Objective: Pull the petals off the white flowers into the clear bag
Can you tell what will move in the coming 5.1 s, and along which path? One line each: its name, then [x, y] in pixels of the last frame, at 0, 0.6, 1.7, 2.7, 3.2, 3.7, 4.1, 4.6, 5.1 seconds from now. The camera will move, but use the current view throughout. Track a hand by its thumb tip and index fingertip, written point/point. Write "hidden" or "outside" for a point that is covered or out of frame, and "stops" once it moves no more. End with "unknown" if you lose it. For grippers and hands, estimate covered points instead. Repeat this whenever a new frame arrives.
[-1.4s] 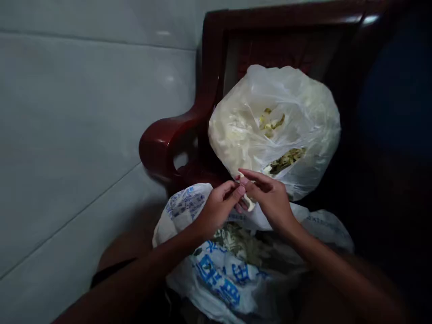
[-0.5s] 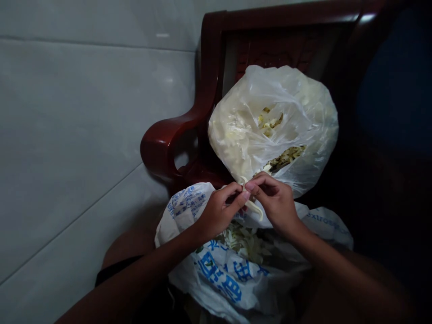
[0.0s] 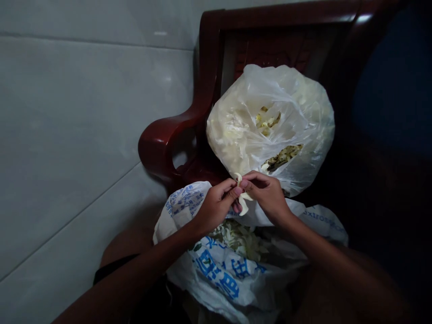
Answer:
white flower petal bunch: [242, 194] [238, 193] [207, 171] [232, 199] [228, 204] [237, 191] [237, 195] [234, 189] [218, 177]
left hand: [242, 188]/[242, 195] [238, 186]/[240, 191] [206, 166]/[209, 169] [234, 195]/[236, 191] [229, 195]/[231, 193] [235, 189]/[238, 183] [235, 191]/[240, 190] [230, 186]/[230, 185] [218, 173]/[216, 172]
right hand: [241, 184]/[239, 182] [240, 185]/[238, 181] [258, 194]/[263, 195] [234, 190]/[232, 191] [230, 204]/[224, 196] [236, 188]/[236, 183] [237, 187]/[236, 187] [247, 181]/[244, 182] [243, 196]/[245, 194]

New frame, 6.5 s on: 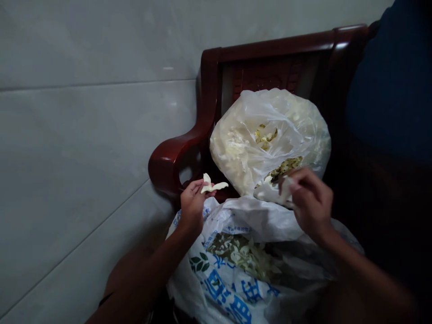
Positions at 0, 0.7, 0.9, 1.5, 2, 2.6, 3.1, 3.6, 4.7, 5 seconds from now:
white flower petal bunch: [211, 186] [246, 210] [246, 211] [246, 211] [247, 213] [208, 187] [244, 210] [243, 210] [246, 214] [247, 212]
left hand: [212, 185]/[210, 183] [245, 206]/[244, 198] [245, 207]/[244, 199] [245, 207]/[242, 202] [246, 209]/[243, 205] [208, 182]/[205, 182] [248, 205]/[245, 202] stops
right hand: [284, 188]/[281, 195] [246, 200]/[245, 201] [246, 201]/[244, 201] [246, 202]/[243, 202] [247, 204]/[246, 205] [283, 184]/[286, 184] [247, 203]/[249, 196] [247, 203]/[246, 203] stops

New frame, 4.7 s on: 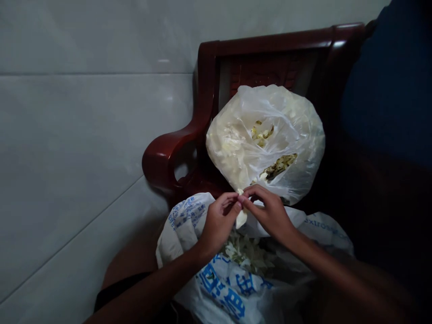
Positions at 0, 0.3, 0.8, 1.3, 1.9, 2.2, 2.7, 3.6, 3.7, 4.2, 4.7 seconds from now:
white flower petal bunch: [241, 210] [242, 208] [243, 207] [224, 191] [233, 202] [242, 207] [224, 193] [245, 209] stops
left hand: [242, 202]/[241, 196] [243, 203]/[241, 195] [242, 203]/[240, 198] [229, 192]/[225, 190] [234, 195]/[234, 190] [241, 203]/[242, 192] [229, 193]/[226, 187] [244, 205]/[244, 196] stops
right hand: [242, 200]/[241, 198] [243, 202]/[242, 197] [243, 199]/[240, 198] [265, 184]/[260, 186] [240, 202]/[238, 200] [242, 199]/[241, 199] [266, 182]/[262, 182] [243, 199]/[242, 199] stops

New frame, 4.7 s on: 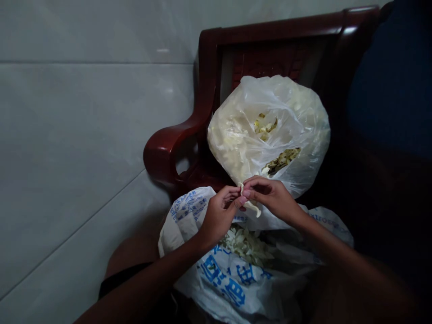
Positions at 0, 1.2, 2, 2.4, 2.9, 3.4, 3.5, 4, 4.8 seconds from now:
white flower petal bunch: [248, 201] [245, 206] [248, 203] [277, 177] [240, 193] [241, 202] [243, 205] [240, 205] [238, 206]
left hand: [246, 198]/[245, 192] [249, 202]/[249, 193] [245, 197]/[242, 195] [216, 177]/[214, 177] [249, 200]/[245, 188] [244, 199]/[238, 187] [243, 198]/[238, 189] [240, 196]/[238, 189] [239, 196]/[242, 188]
right hand: [246, 194]/[243, 192] [244, 197]/[245, 196] [248, 194]/[243, 195] [278, 171]/[278, 174] [246, 192]/[246, 191] [244, 193]/[243, 191] stops

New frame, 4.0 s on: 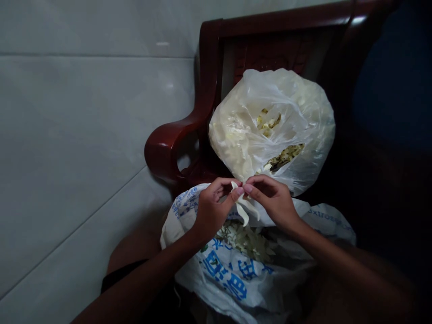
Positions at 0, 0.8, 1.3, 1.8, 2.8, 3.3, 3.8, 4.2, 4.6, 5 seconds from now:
white flower petal bunch: [243, 202] [240, 202] [239, 202] [239, 205] [242, 204] [209, 176] [241, 206] [241, 198] [245, 191] [242, 196]
left hand: [242, 192]/[240, 185] [242, 192]/[245, 184] [240, 190]/[243, 187] [239, 196]/[243, 192] [241, 190]/[237, 180] [209, 168]/[204, 167] [240, 189]/[239, 187] [238, 186]/[239, 187] stops
right hand: [247, 190]/[247, 187] [246, 190]/[246, 187] [245, 190]/[244, 187] [243, 194]/[242, 192] [245, 190]/[239, 185] [322, 156]/[319, 158] [240, 201]/[239, 191] [240, 201]/[237, 195] [250, 189]/[247, 189] [243, 192]/[240, 189]

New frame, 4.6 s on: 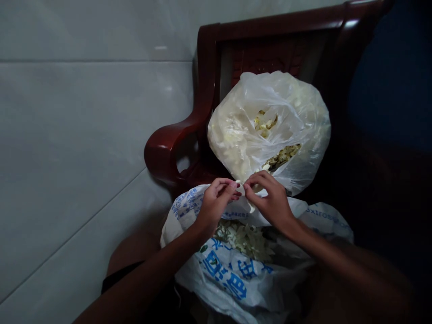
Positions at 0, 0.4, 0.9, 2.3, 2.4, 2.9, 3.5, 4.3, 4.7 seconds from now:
white flower petal bunch: [242, 191] [240, 196] [239, 195] [241, 198] [241, 198] [241, 198] [239, 197] [238, 198] [220, 184]
left hand: [236, 185]/[236, 184] [234, 187]/[236, 184] [232, 188]/[236, 185] [234, 189]/[237, 188] [233, 189]/[236, 188] [234, 188]/[236, 187] [232, 188]/[234, 188] [234, 192]/[235, 192] [213, 176]/[215, 180]
right hand: [248, 188]/[245, 189] [241, 191]/[238, 189] [240, 192]/[235, 184] [239, 194]/[237, 190] [239, 193]/[236, 189] [241, 196]/[236, 190] [238, 192]/[235, 187] [239, 194]/[233, 191] [292, 161]/[287, 160]

